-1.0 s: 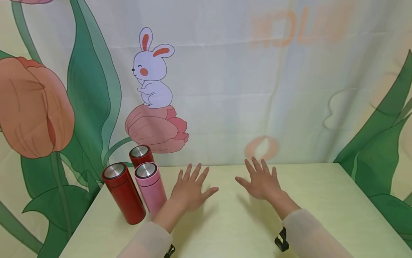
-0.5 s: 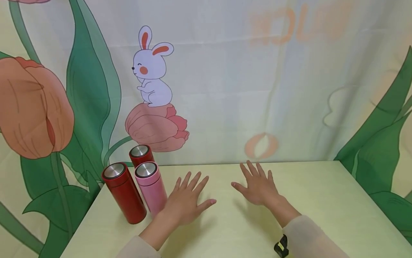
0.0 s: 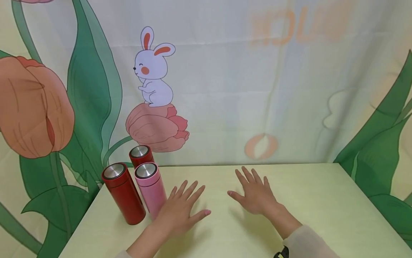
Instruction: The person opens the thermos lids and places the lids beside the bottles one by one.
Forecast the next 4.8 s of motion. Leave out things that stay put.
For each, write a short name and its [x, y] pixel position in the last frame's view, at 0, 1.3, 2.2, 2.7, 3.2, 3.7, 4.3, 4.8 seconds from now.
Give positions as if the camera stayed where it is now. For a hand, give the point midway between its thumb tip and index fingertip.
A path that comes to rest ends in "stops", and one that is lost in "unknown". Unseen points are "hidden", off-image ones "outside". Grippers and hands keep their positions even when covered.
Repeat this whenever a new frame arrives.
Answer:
left hand: [203, 191] [174, 202] [154, 202] [155, 196] [157, 195] [158, 195] [159, 193] [160, 191]
right hand: [225, 175] [199, 185] [179, 187] [171, 189] [167, 192] [167, 192] [167, 190] [169, 187]

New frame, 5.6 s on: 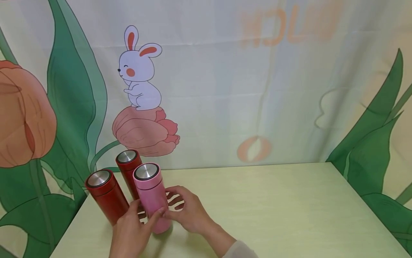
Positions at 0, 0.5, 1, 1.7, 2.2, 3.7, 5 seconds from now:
pink thermos bottle: [154, 201] [165, 200] [177, 198] [193, 194] [204, 194] [220, 194] [220, 198]
pink thermos lid with steel top: [147, 175] [159, 173] [172, 171] [189, 168] [202, 167] [220, 170] [221, 174]
left hand: [156, 195] [165, 193] [176, 191] [190, 188] [199, 188] [214, 189] [213, 192]
right hand: [163, 193] [172, 192] [182, 191] [194, 188] [204, 188] [218, 189] [217, 192]

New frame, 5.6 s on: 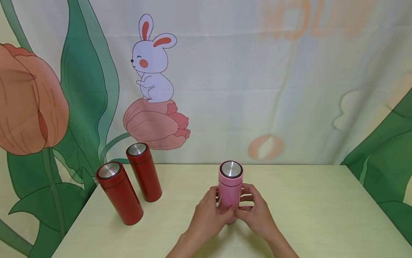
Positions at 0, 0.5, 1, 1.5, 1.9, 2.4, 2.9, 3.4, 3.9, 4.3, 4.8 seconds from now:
right hand: [226, 190] [226, 191] [226, 191] [228, 191] [229, 190] [229, 183] [228, 173] [221, 166] [218, 170] [220, 171] [223, 173]

